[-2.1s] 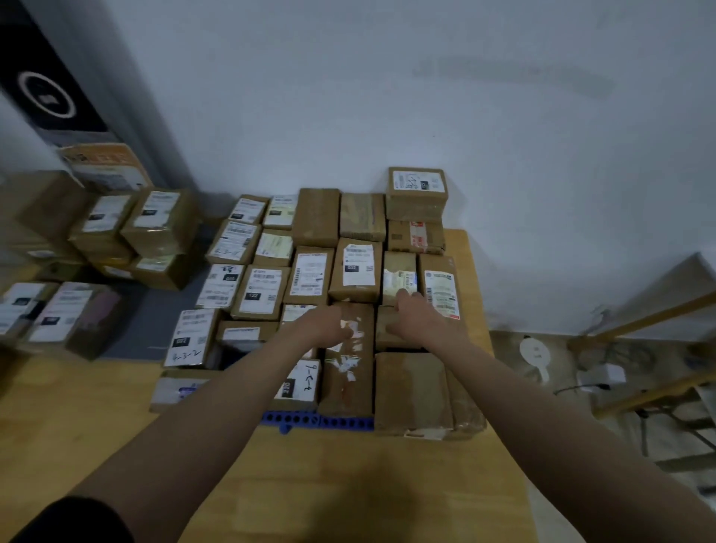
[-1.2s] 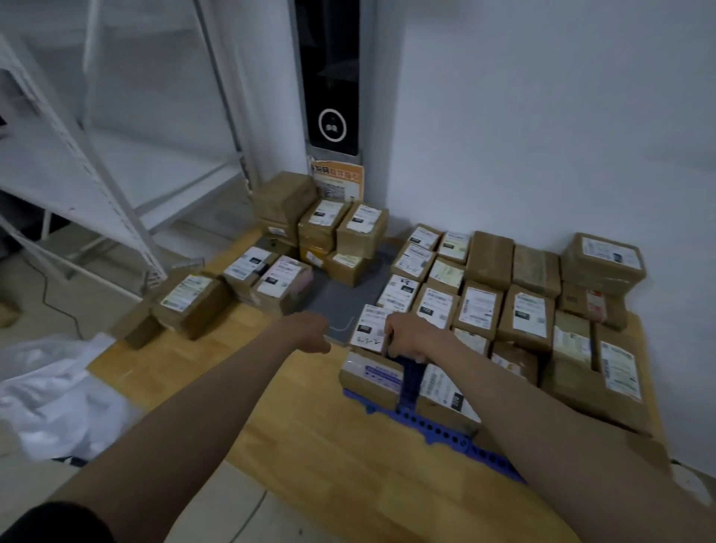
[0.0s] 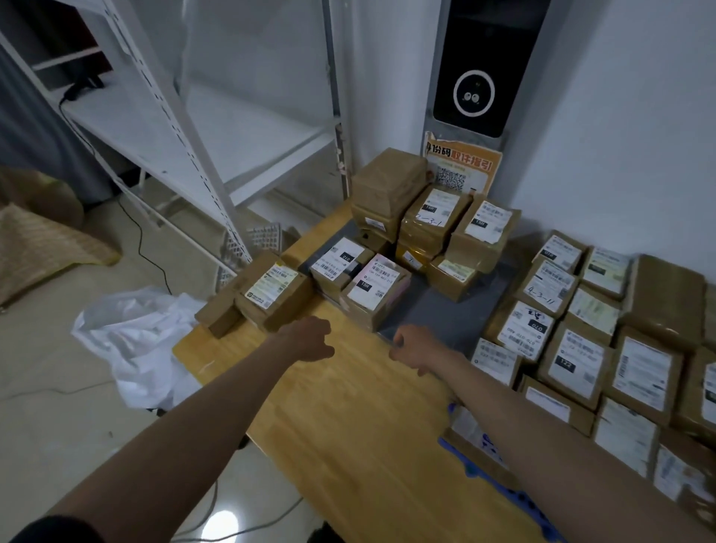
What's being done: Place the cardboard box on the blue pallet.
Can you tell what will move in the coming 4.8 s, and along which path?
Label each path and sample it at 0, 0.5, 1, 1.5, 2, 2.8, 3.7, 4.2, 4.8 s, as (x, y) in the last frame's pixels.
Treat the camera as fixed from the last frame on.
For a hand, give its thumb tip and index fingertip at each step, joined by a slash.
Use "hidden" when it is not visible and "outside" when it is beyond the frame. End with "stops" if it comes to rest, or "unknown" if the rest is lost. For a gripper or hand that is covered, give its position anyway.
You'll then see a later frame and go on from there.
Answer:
cardboard box with pink tape: (376, 290) (376, 290) (381, 296) (392, 314) (403, 310) (493, 331) (655, 422) (668, 425) (665, 422)
small cardboard box with red-printed tape: (554, 405) (554, 405) (554, 405) (554, 405) (554, 405) (554, 405) (554, 405) (554, 405) (564, 416)
left hand: (334, 347)/(329, 326) (351, 312)/(348, 287) (367, 313)/(357, 294) (378, 332)/(383, 315) (381, 338)/(389, 314) (456, 363)/(462, 315) (617, 471)/(617, 411) (574, 431)/(584, 397) (536, 402)/(555, 382)
right hand: (393, 353)/(397, 350) (381, 325)/(386, 330) (379, 314)/(388, 311) (389, 347)/(401, 340) (402, 345)/(424, 336) (476, 369)/(515, 354) (631, 466)/(678, 448) (630, 437)/outside (620, 423)/outside

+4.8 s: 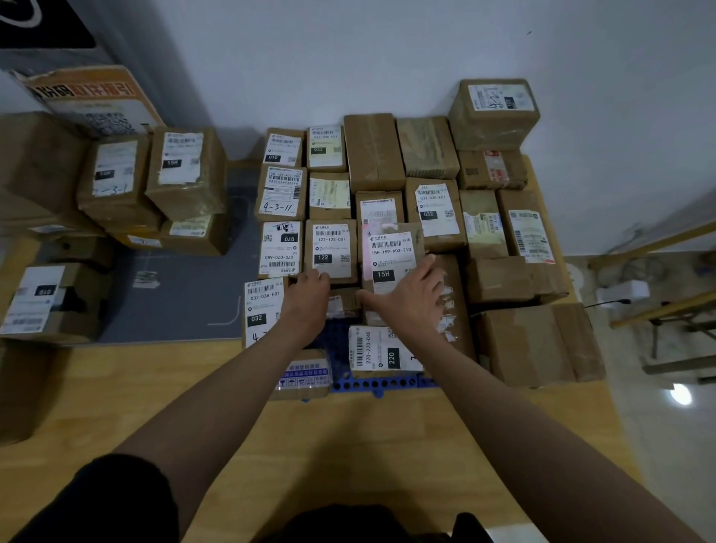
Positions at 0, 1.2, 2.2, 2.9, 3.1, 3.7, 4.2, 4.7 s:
cardboard box with pink tape: (393, 263) (329, 263) (305, 305) (299, 309) (300, 313) (298, 323) (307, 321) (334, 335)
small cardboard box with red-printed tape: (340, 303) (291, 297) (247, 332) (236, 357) (224, 357) stops
cardboard box with purple-printed tape: (302, 375) (302, 375) (302, 375) (302, 375) (302, 375) (302, 375) (302, 375) (283, 384)
left hand: (312, 309)/(319, 281) (266, 286)/(276, 255) (228, 304)/(245, 286) (262, 326)/(246, 303) (259, 289)/(248, 280) (263, 316)/(231, 322) unknown
right hand: (357, 292)/(435, 256) (337, 300)/(371, 231) (346, 332)/(337, 265) (348, 337)/(330, 264) (350, 341)/(329, 267) (351, 347)/(327, 278) (348, 335)/(335, 280) (302, 407)/(290, 340)

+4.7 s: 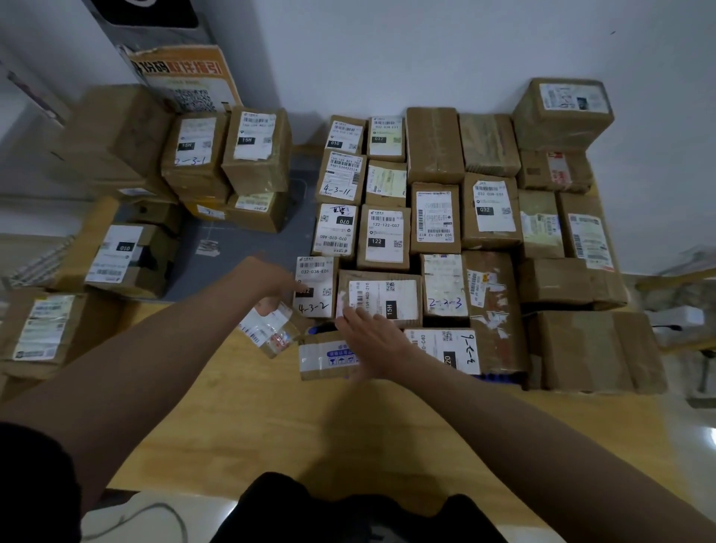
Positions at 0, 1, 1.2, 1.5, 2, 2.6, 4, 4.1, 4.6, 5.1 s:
small cardboard box with red-printed tape: (272, 327) (322, 300) (329, 303) (359, 306) (368, 313) (364, 310) (492, 268) stops
cardboard box labelled 220: (443, 353) (431, 355) (429, 349) (433, 350) (432, 348) (407, 349) stops
left hand: (284, 321)/(293, 291) (307, 289)/(330, 271) (318, 297)/(341, 276) (349, 301)/(365, 281) (357, 316)/(373, 285) (354, 310)/(367, 286) (497, 299)/(476, 273) (492, 298)/(466, 265) (479, 287)/(469, 257) (359, 293)/(349, 267)
right hand: (349, 380)/(342, 316) (443, 379)/(433, 310) (440, 377)/(430, 309) (443, 378)/(433, 308) (439, 375)/(434, 308) (411, 374)/(412, 315) (494, 302)/(515, 280) (496, 302)/(523, 278) (501, 298)/(526, 267) (433, 288)/(437, 263)

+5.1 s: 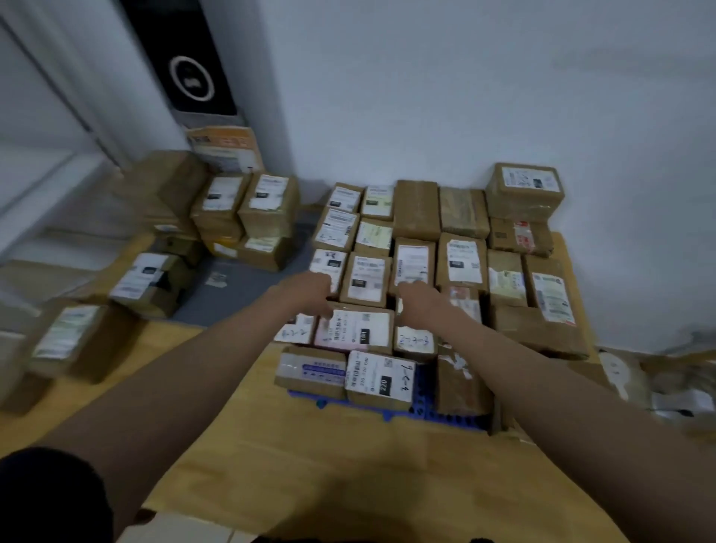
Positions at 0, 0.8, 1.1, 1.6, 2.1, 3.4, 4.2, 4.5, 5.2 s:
brown cardboard box labelled 15H: (271, 203) (271, 203) (271, 203) (271, 203) (277, 202) (300, 295) (411, 319) (442, 304) (468, 224)
left hand: (332, 315)/(328, 295) (159, 309)/(157, 297) (151, 290)/(150, 280) (204, 242)/(199, 236) (250, 226)/(250, 205) (236, 330)/(253, 281) (376, 369)/(371, 315) (420, 360)/(418, 296) (459, 241)/(454, 206)
right hand: (397, 318)/(403, 299) (238, 308)/(245, 299) (211, 301)/(227, 288) (249, 251)/(260, 244) (263, 231)/(282, 211) (273, 330)/(289, 309) (422, 370)/(437, 338) (472, 352)/(486, 315) (495, 231)/(507, 218)

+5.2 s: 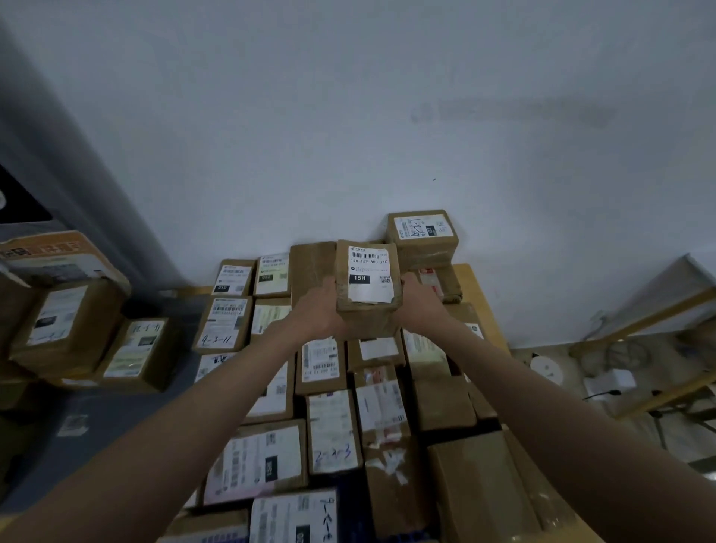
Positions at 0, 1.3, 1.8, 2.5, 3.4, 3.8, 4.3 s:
brown cardboard box labelled 15H: (368, 283) (367, 252) (370, 246) stops
left hand: (350, 330)/(338, 284) (324, 300)/(318, 277) (232, 392)/(227, 338) outside outside outside outside
right hand: (388, 307)/(397, 287) (392, 301)/(391, 278) (331, 383)/(324, 340) (108, 527)/(114, 465) outside outside outside

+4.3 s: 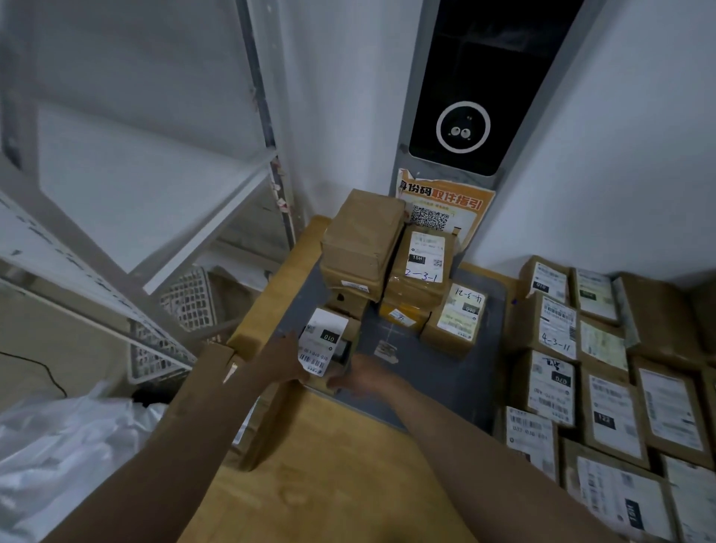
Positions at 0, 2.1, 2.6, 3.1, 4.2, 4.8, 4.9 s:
cardboard box with black tape labelled 010: (327, 346) (621, 448) outside outside outside outside outside
left hand: (310, 378)/(299, 330) (585, 500)/(591, 427) outside outside (698, 317)/(678, 287) (708, 311)/(697, 268) (705, 310)/(694, 268)
right hand: (327, 383)/(332, 360) (610, 497)/(609, 425) outside outside outside outside outside

